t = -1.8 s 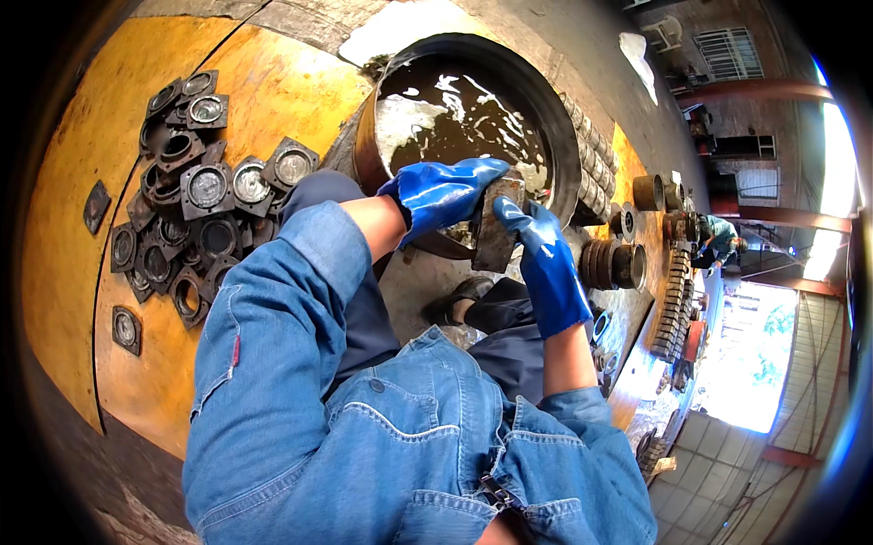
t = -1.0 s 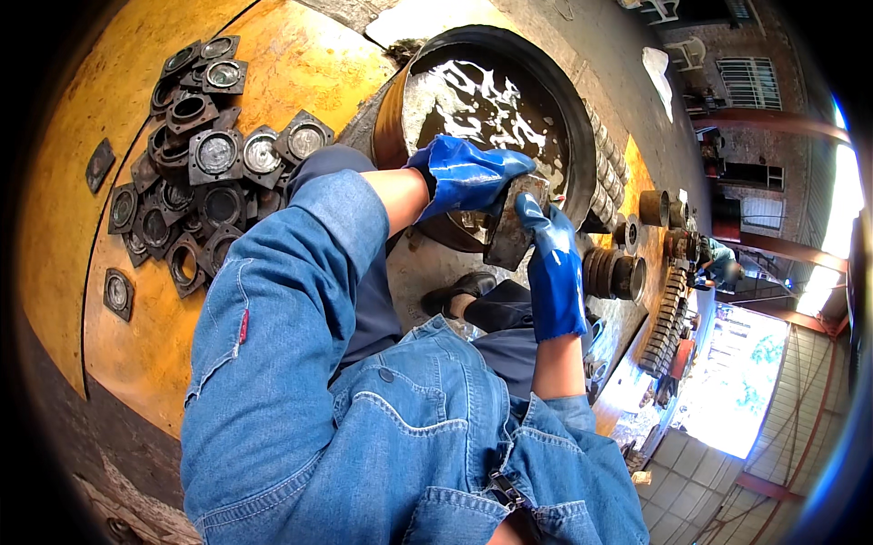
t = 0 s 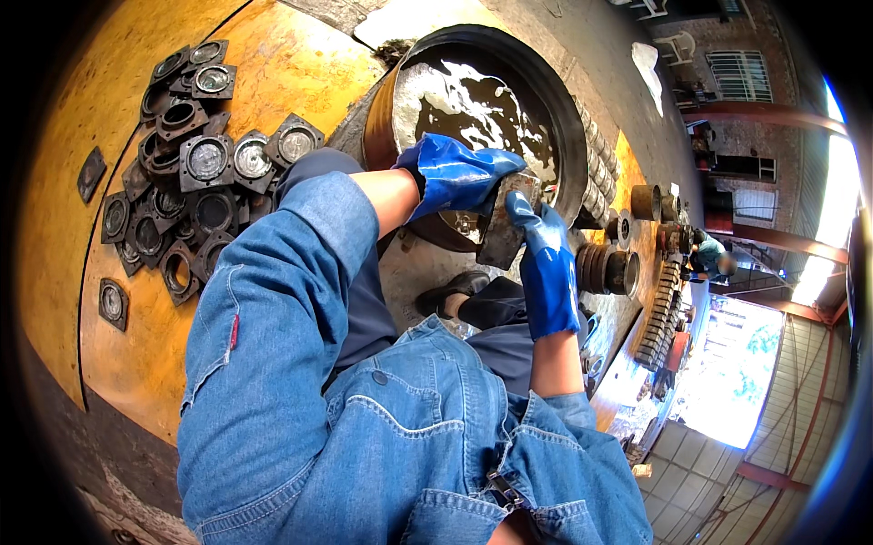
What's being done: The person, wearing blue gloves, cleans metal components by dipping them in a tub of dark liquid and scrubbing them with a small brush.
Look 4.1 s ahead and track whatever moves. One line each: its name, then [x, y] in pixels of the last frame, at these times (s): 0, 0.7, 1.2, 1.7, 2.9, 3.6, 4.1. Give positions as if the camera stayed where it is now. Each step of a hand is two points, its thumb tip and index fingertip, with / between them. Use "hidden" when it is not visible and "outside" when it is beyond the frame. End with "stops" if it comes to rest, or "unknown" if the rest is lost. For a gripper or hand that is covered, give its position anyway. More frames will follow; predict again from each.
left hand: [511, 189]/[523, 174] [514, 175]/[522, 173] [507, 193]/[518, 175] [513, 150]/[530, 171] [512, 179]/[520, 175] [509, 194]/[519, 185] [507, 189]/[517, 179]

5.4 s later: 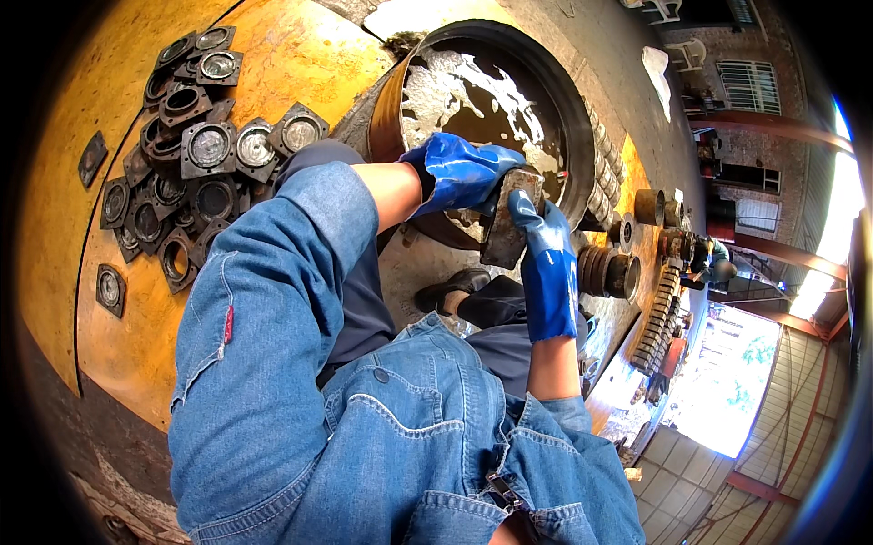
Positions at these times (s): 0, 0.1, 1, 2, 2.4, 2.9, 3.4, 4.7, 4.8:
square dark metal housing block: [510, 218] [510, 218] [510, 219] [512, 225] [495, 167] [433, 143] [576, 187] hidden hidden
left hand: [518, 188]/[525, 185] [511, 189]/[521, 181] [514, 193]/[527, 181] [517, 193]/[530, 180] [493, 148]/[505, 162] [400, 84]/[389, 97] [587, 145]/[561, 146] [460, 105]/[452, 110] [458, 104]/[452, 110]
right hand: [526, 194]/[526, 195] [525, 194]/[525, 196] [522, 193]/[518, 201] [514, 202]/[519, 205] [506, 200]/[501, 200] [497, 196]/[484, 199] [608, 243]/[595, 225] [573, 258]/[581, 247] [565, 249]/[570, 239]

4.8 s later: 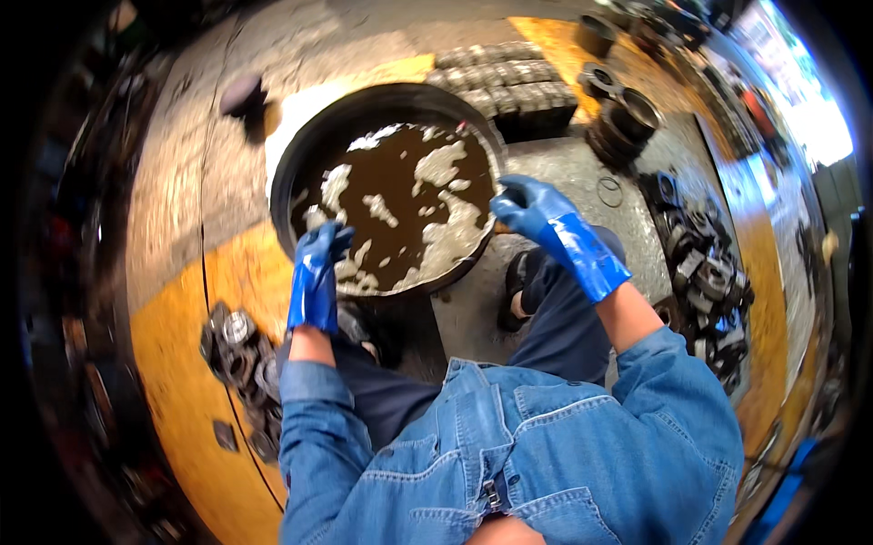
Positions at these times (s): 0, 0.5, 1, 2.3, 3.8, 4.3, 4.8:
small brush with red-tipped handle: [460, 131] [460, 131] [460, 131] [431, 170] [433, 278] [436, 282] hidden
left hand: [336, 219]/[345, 219] [337, 201]/[349, 208] [344, 207]/[356, 215] [386, 224]/[387, 238] [430, 262]/[411, 261] [428, 260]/[413, 260] [417, 262]/[404, 266]
right hand: [502, 204]/[511, 183] [495, 273]/[496, 255] [461, 279]/[468, 282] [433, 165]/[437, 163] [436, 275]/[427, 269] [443, 272]/[434, 265] [431, 279]/[417, 278]

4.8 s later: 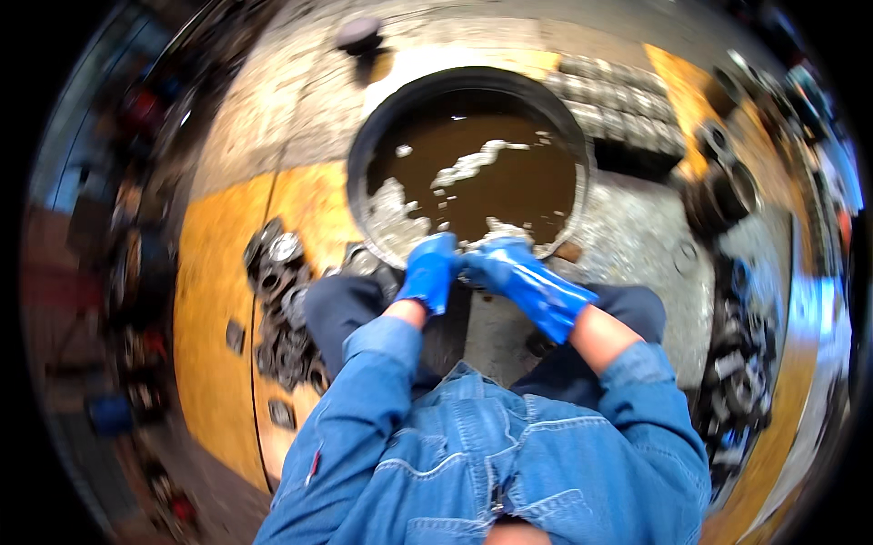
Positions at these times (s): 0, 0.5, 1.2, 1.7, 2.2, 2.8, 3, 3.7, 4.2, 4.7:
small brush with red-tipped handle: hidden hidden [474, 274] [497, 265] stops
left hand: [468, 254]/[455, 252] [459, 258]/[448, 244] [477, 255]/[453, 242] [468, 258]/[452, 251] [460, 276]/[461, 268] [426, 258]/[413, 257] [390, 205]/[379, 218] [368, 179]/[353, 198] [391, 206]/[382, 227] [399, 305]/[393, 329]
right hand: [473, 276]/[461, 269] [470, 282]/[473, 273] [488, 270]/[489, 243] [591, 186]/[572, 166] [506, 214]/[480, 217] [620, 255]/[594, 240] [675, 405]/[663, 400] outside [664, 521]/[653, 526] [753, 428]/[746, 437]

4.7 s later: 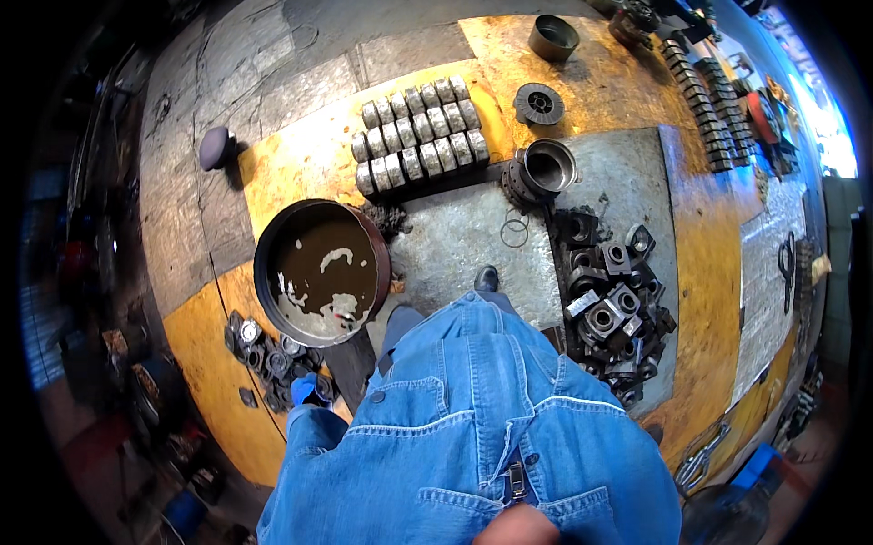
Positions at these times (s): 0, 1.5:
left hand: [313, 369]/[317, 377] [373, 346]/[381, 351]
right hand: [592, 364]/[589, 371] [616, 183]/[623, 193]

